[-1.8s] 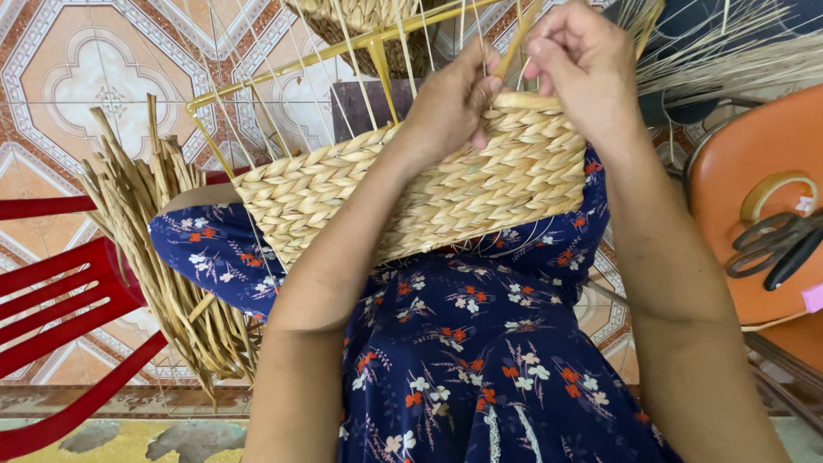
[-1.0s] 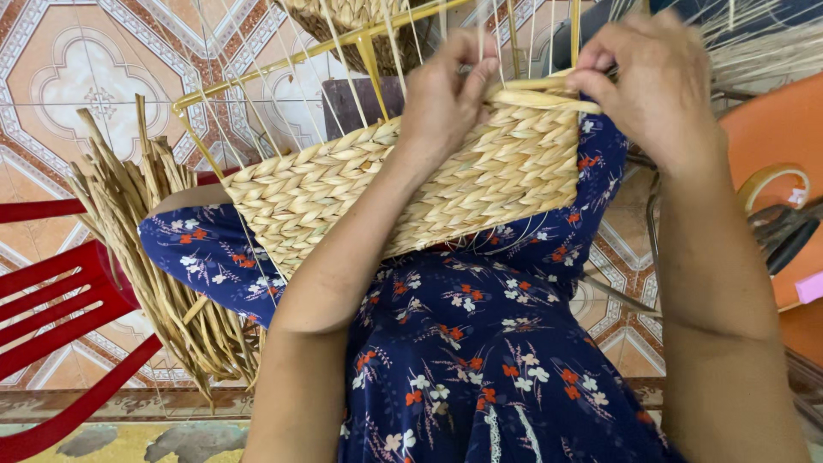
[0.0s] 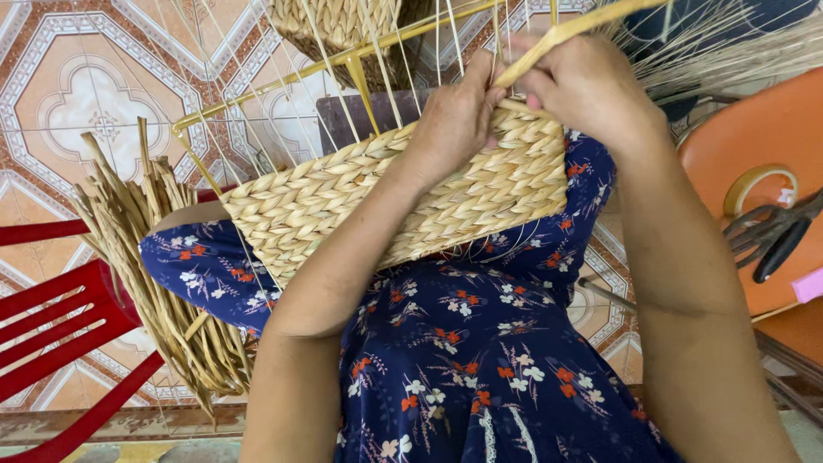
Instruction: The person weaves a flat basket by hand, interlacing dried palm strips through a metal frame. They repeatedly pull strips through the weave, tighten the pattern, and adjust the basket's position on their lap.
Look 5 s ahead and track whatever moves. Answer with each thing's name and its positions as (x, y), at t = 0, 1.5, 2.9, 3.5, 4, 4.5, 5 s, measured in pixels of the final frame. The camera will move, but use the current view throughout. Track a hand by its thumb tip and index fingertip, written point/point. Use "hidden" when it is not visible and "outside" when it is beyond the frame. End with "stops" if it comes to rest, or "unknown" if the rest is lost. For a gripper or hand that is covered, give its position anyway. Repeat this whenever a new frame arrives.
woven basket on metal frame: (396, 180) (389, 182) (389, 177) (425, 162) (469, 147) (448, 143) (425, 158)
short pale palm strip: (566, 32) (532, 111) (550, 48) (581, 75) stops
tapered dried palm strip: (527, 109) (601, 71) (571, 92) (599, 92) (627, 99) (607, 81) (598, 96)
left hand: (505, 87)/(494, 88) (482, 67)/(467, 78) (529, 55)/(529, 53) (374, 107)/(377, 79) (127, 207)/(128, 201) (130, 218)/(132, 218) (75, 125)/(58, 121)
right hand: (526, 74)/(515, 50) (577, 128)/(570, 116) (575, 55)/(593, 33) (634, 87)/(627, 86) (634, 145)/(629, 131) (624, 119)/(624, 96) (672, 108)/(668, 85)

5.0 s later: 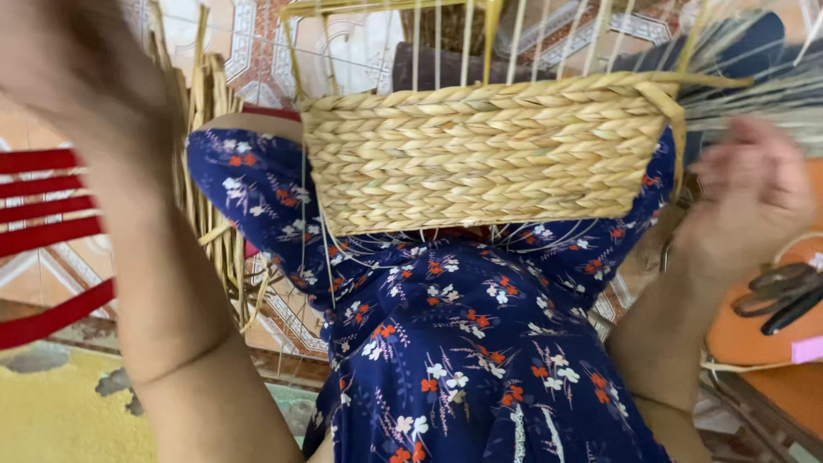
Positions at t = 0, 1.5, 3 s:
woven basket on metal frame: (482, 144) (433, 156) (428, 150)
short pale palm strip: (707, 81) (630, 87) hidden
tapered dried palm strip: (673, 122) (659, 139) (648, 23)
long thick palm strip: hidden (815, 127) (780, 133)
left hand: (175, 4)/outside (606, 97)/(594, 91) (614, 90)/(592, 89)
right hand: (745, 148)/(744, 127) (638, 91)/(642, 78) (654, 53)/(659, 34)

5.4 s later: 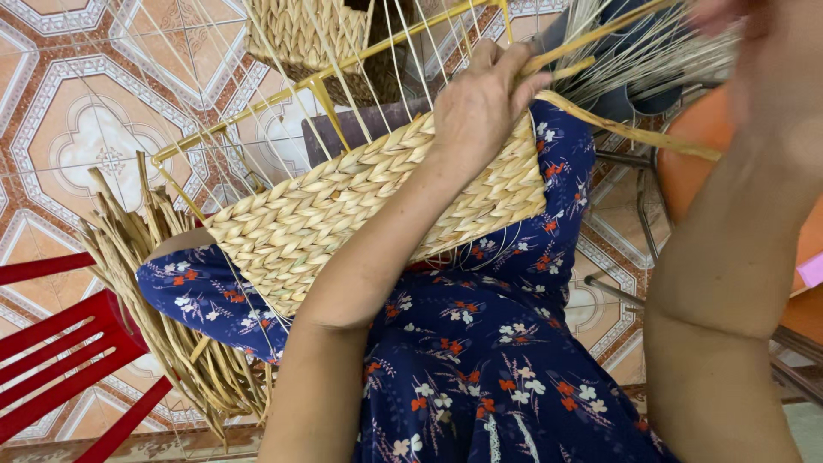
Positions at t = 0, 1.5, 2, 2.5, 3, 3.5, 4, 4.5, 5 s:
woven basket on metal frame: (379, 190) (379, 184) (377, 182) (388, 178) (408, 170) (410, 191) (404, 187) (396, 178) (391, 182)
long thick palm strip: (630, 132) (345, 20) (359, 29) (530, 24) (573, 21) (561, 48) (600, 31) (524, 46) (493, 38)
long thin palm strip: (604, 31) (630, 1) (572, 6) (450, 42) (328, 149) (334, 178) (334, 178) (334, 178) (352, 146)
left hand: (541, 73)/(526, 51) (504, 55)/(492, 30) (493, 45)/(481, 18) (459, 102)/(468, 97) (200, 226)/(196, 202) (259, 218)/(253, 198) (252, 216)/(233, 197) (379, 321)/(400, 297) (506, 83)/(505, 76)

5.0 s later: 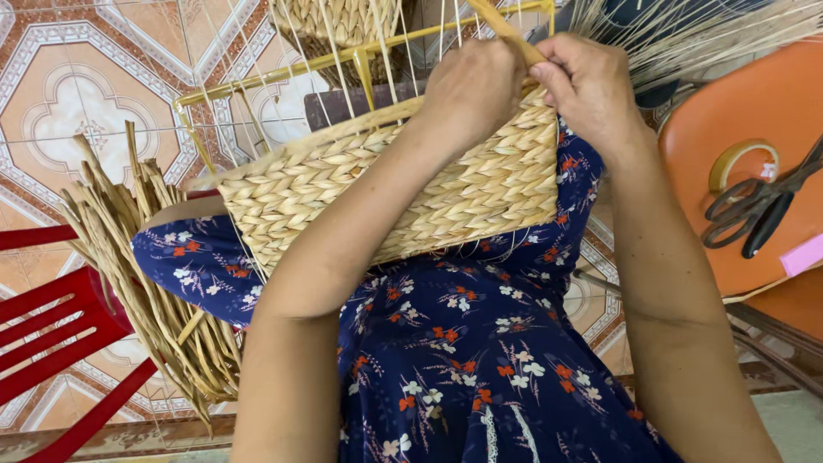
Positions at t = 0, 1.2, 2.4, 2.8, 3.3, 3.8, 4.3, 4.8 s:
long thick palm strip: (504, 28) hidden (493, 4) (486, 111) (491, 91) (369, 33) (444, 54) (464, 99)
long thin palm strip: (354, 129) (370, 141) (369, 140) (322, 145) (283, 196) (311, 154) (391, 140) (464, 127)
left hand: (515, 74)/(514, 67) (528, 94)/(506, 71) (509, 46)/(526, 7) (443, 84)/(440, 71) (465, 109)/(475, 87) (488, 64)/(464, 73) (510, 77)/(512, 82) (436, 112)/(433, 88)
right hand: (537, 68)/(538, 61) (549, 44)/(547, 30) (515, 62)/(506, 50) (516, 65)/(516, 56) (536, 32)/(528, 28) (495, 64)/(492, 59) (497, 69)/(491, 69) (500, 63)/(501, 56)

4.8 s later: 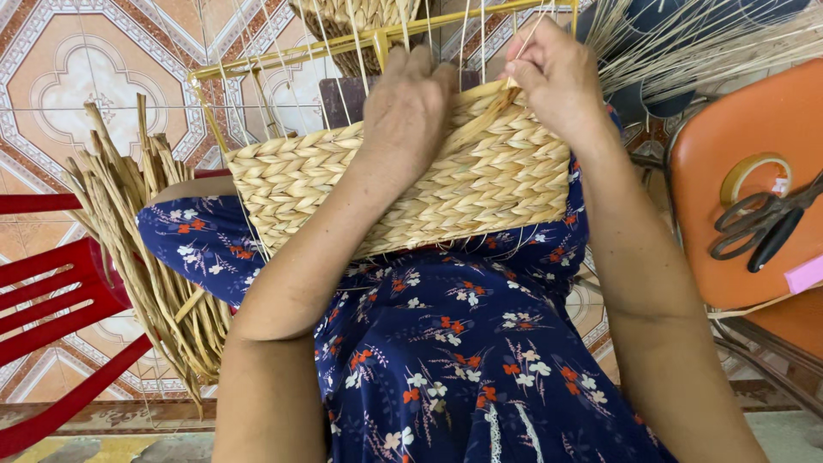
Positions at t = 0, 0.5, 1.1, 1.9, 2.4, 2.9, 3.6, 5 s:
long thick palm strip: (476, 96) (454, 77) (477, 95) (465, 99) (301, 82) (317, 116) (334, 151) (320, 142)
long thin palm strip: (473, 126) (435, 98) (323, 23) (312, 185) (267, 160) (295, 190) hidden (392, 63)
left hand: (448, 109)/(445, 84) (443, 86)/(435, 72) (490, 11)/(479, 37) (460, 124)/(442, 79) (455, 75)/(432, 70) (480, 64)/(475, 73) (442, 131)/(439, 89) (452, 76)/(439, 88)
right hand: (513, 63)/(514, 56) (482, 84)/(478, 70) (506, 61)/(504, 55) (491, 60)/(488, 48) (474, 76)/(471, 77) (489, 67)/(482, 60) (475, 68)/(475, 56) (461, 78)/(462, 74)

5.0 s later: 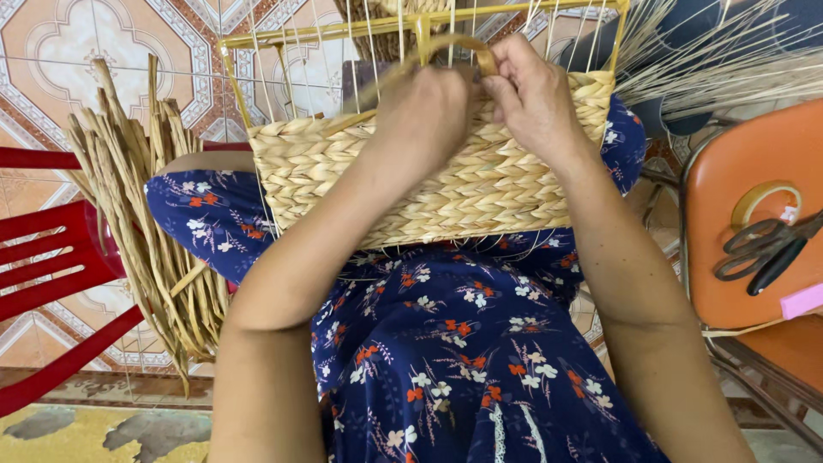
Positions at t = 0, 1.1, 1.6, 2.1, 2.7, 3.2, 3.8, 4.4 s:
long thick palm strip: (347, 123) hidden (431, 36) (439, 121) (449, 103) (417, 102) (443, 27) (432, 47)
long thin palm strip: (424, 51) (310, 172) (368, 131) (428, 90) (433, 62) (438, 39) (421, 124) (422, 130)
left hand: (491, 71)/(475, 82) (447, 126)/(446, 87) (456, 70)/(438, 71) (427, 100)/(419, 81) (409, 128)/(423, 90) (401, 110)/(403, 83) (418, 58)/(422, 48) (403, 100)/(401, 88)
right hand: (491, 75)/(493, 71) (494, 66)/(490, 56) (471, 76)/(469, 76) (468, 87)/(455, 80) (482, 57)/(474, 53) (446, 74)/(451, 64) (450, 85)/(444, 89) (460, 75)/(449, 57)

